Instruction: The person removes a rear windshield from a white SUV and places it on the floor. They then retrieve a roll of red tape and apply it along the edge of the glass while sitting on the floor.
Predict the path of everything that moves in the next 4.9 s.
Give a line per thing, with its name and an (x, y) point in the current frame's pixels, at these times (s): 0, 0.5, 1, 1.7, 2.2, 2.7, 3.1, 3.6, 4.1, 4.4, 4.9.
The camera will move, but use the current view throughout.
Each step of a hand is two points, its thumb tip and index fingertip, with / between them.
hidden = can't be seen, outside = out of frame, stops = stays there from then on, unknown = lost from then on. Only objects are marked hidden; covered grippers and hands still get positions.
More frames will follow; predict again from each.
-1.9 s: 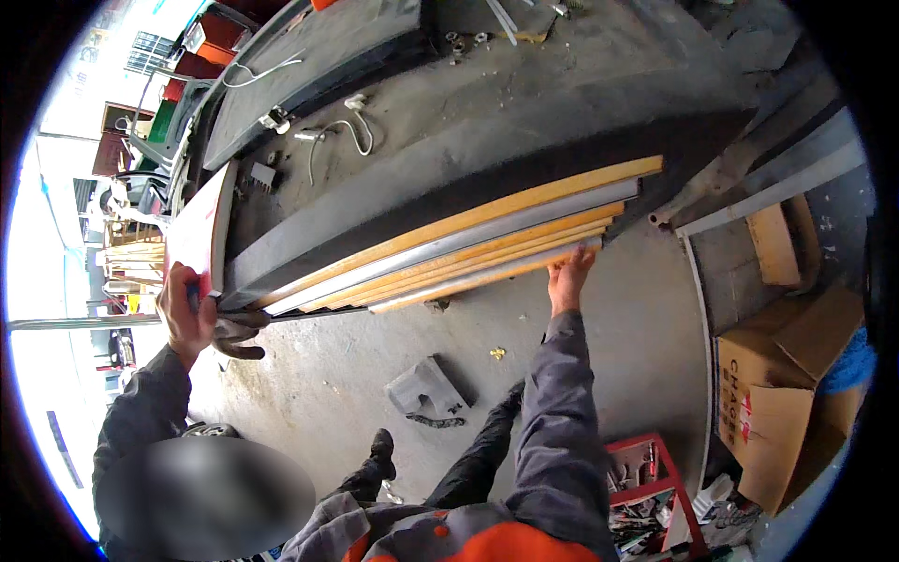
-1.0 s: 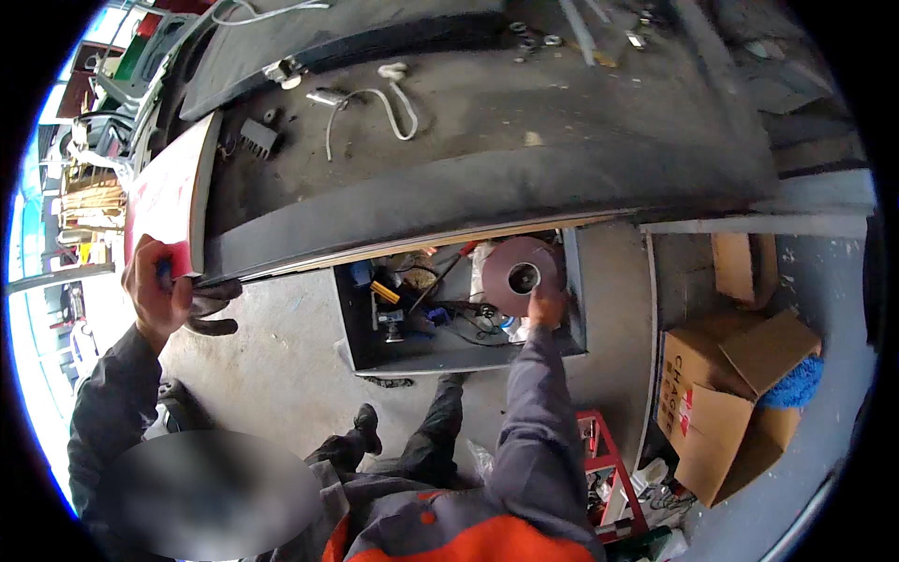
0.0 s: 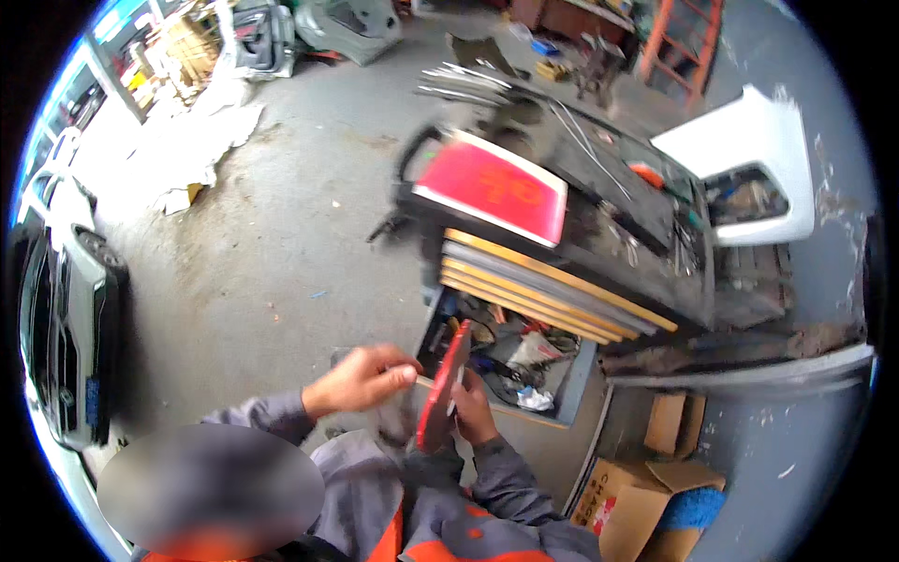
roll of red tape: (444, 385) (153, 412) (106, 437) (103, 490) (105, 521) hidden hidden hidden hidden hidden hidden
white work gloves with blue cuffs: (395, 417) (165, 459) (113, 436) (96, 479) (105, 514) hidden hidden hidden hidden hidden hidden
left hand: (413, 370)/(417, 364) (141, 420)/(153, 406) (103, 423)/(104, 420) (89, 475)/(91, 476) (101, 515)/(104, 516) unknown
right hand: (452, 377)/(451, 374) (153, 397)/(153, 384) (86, 412)/(90, 414) (80, 470)/(81, 468) (95, 514)/(95, 514) unknown

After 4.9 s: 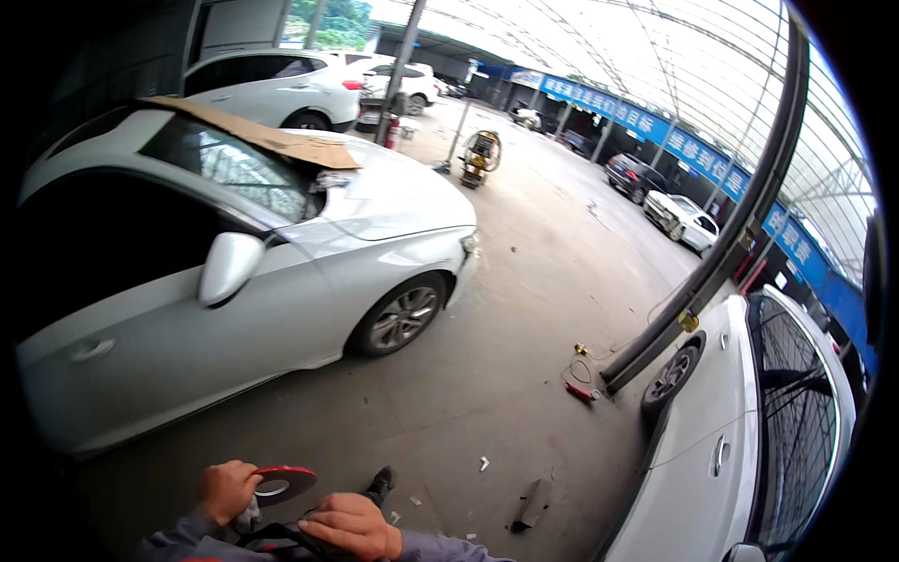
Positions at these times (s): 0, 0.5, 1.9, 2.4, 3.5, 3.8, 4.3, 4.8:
roll of red tape: (274, 486) (510, 334) (546, 258) (515, 207) (447, 142) (422, 127) (395, 117) (383, 119)
white work gloves with blue cuffs: (249, 514) hidden hidden hidden hidden hidden (383, 129) (367, 115)
left hand: (262, 479)/(258, 476) (497, 340)/(496, 337) (480, 244)/(476, 248) (465, 221)/(462, 225) (418, 163)/(416, 165) (412, 131)/(411, 131) (379, 125)/(378, 126) (365, 113)/(365, 113)
right hand: (321, 536)/(305, 514) (515, 340)/(525, 328) (546, 258)/(548, 260) (523, 210)/(525, 210) (450, 142)/(451, 141) (426, 128)/(426, 127) (397, 117)/(398, 117) (384, 119)/(385, 119)

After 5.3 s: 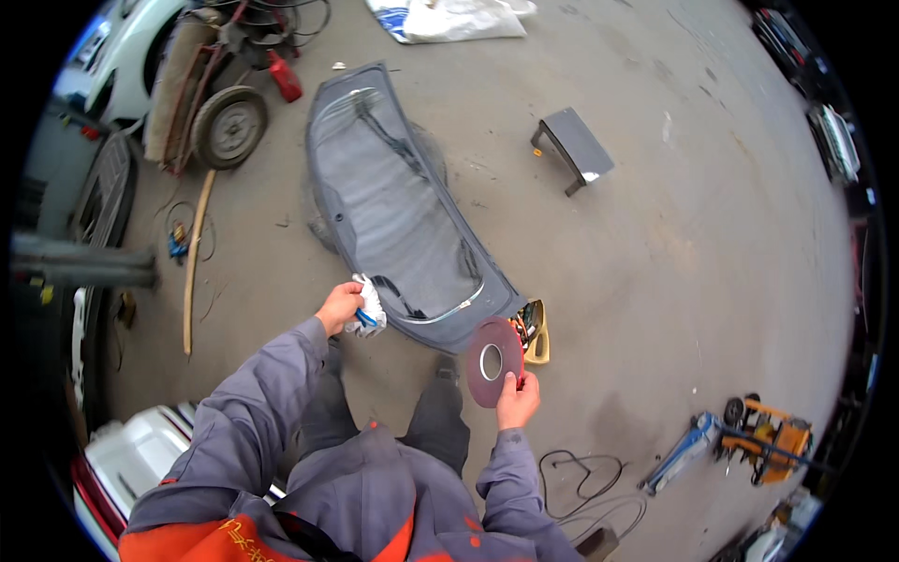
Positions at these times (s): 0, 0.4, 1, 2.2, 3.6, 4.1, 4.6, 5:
roll of red tape: (494, 362) (442, 305) (375, 280) (369, 235) (351, 251) (354, 258) (363, 245) (341, 190)
white work gloves with blue cuffs: (367, 308) (422, 302) stops
black utility knife: hidden hidden hidden hidden (253, 225) (283, 233) (301, 261) (331, 239)
left hand: (365, 303)/(372, 293) (382, 289)/(388, 280) (382, 271)/(391, 272) (341, 218)/(353, 219) (348, 258)/(357, 263) (351, 269)/(361, 276) (362, 239)/(372, 240) (344, 195)/(355, 194)
right hand: (513, 375)/(518, 376) (459, 337)/(462, 338) (441, 286)/(440, 286) (471, 357)/(470, 360) (256, 231)/(245, 219) (281, 237)/(285, 227) (300, 255)/(300, 252) (332, 221)/(337, 226)

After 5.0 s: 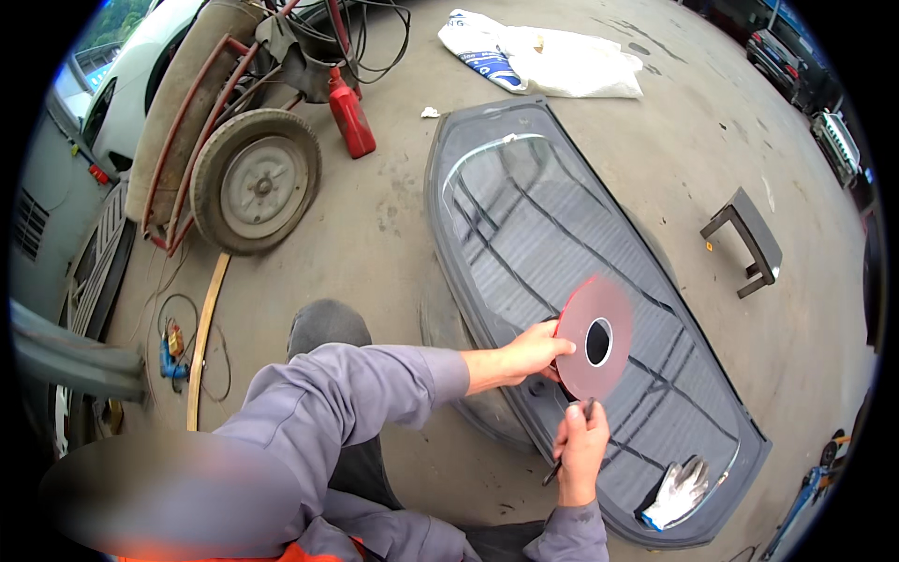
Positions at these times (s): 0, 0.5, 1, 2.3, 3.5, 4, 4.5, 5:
roll of red tape: (596, 340) (570, 259) (570, 269) (549, 237) (519, 193) stops
black utility knife: (567, 444) (575, 376) (586, 345) (579, 276) (459, 209) (458, 203) (459, 203) (458, 189)
left hand: (571, 344)/(579, 337) (547, 265)/(564, 279) (440, 135)/(438, 132) (442, 175)/(435, 191) (436, 173)/(423, 186) (437, 172)/(426, 184) (438, 173)/(428, 185) (443, 165)/(437, 180)
right hand: (569, 406)/(573, 413) (609, 328)/(611, 330) (603, 309)/(605, 305) (565, 276)/(578, 274) (439, 208)/(467, 205) (443, 201)/(465, 200) (444, 201)/(464, 199) (441, 191)/(465, 187)

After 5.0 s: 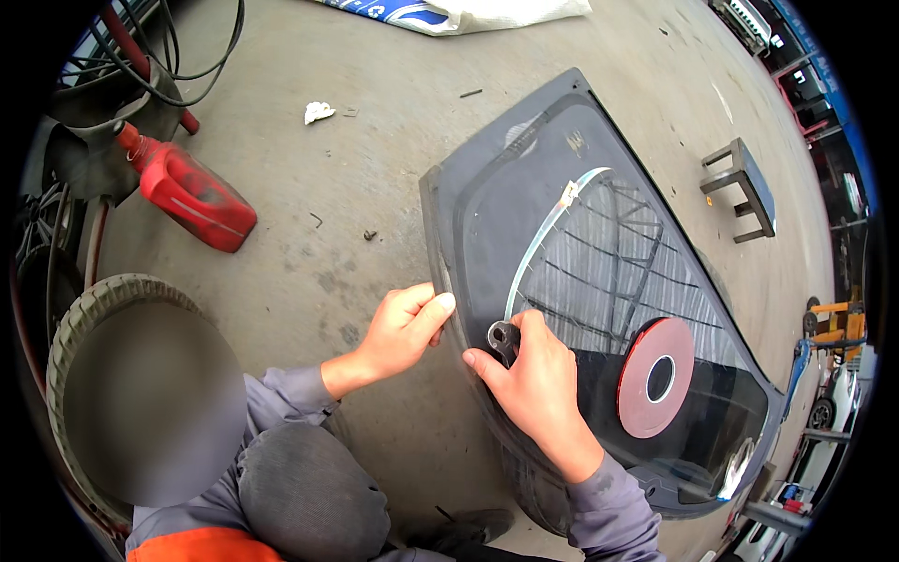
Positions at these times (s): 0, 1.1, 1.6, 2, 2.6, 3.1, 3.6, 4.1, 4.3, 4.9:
black utility knife: (507, 343) (488, 244) (511, 286) (469, 266) (466, 242) (509, 158) (503, 361) (480, 376) (527, 385) (588, 361)
left hand: (450, 294)/(444, 322) (443, 202)/(447, 218) (463, 264)/(459, 260) (467, 315)/(465, 304) (472, 281)/(472, 295) (467, 284)/(468, 300) (464, 434)/(500, 444) (481, 368)/(512, 370) (517, 423)/(522, 412) (568, 410)/(573, 388)
right hand: (473, 355)/(515, 332) (455, 249)/(498, 252) (482, 290)/(510, 289) (457, 271)/(476, 269) (467, 244)/(482, 225) (471, 153)/(496, 154) (503, 358)/(564, 325) (483, 416)/(514, 406) (502, 410)/(529, 413) (607, 349)/(627, 350)

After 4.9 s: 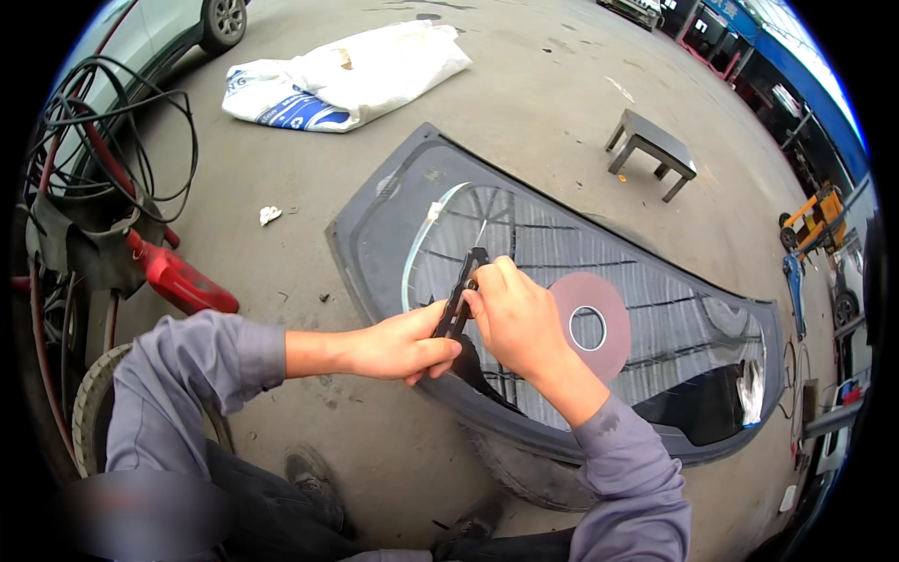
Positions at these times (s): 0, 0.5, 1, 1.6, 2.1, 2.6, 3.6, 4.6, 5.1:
black utility knife: (458, 306) (495, 311) (478, 290) (403, 236) (382, 242) (368, 245) (370, 249) (364, 256) (369, 270)
left hand: (457, 348)/(464, 336) (494, 363)/(480, 332) (337, 229)/(329, 247) (368, 279)/(362, 296) (352, 265)/(357, 275) (344, 258)/(350, 261) (343, 251)/(333, 265) stops
right hand: (470, 293)/(486, 288) (495, 301)/(505, 316) (468, 244)/(468, 262) (382, 205)/(391, 221) (373, 239)/(396, 241) (363, 245)/(383, 240) (365, 246)/(391, 247) (363, 258)/(389, 255) (369, 269)/(395, 266)

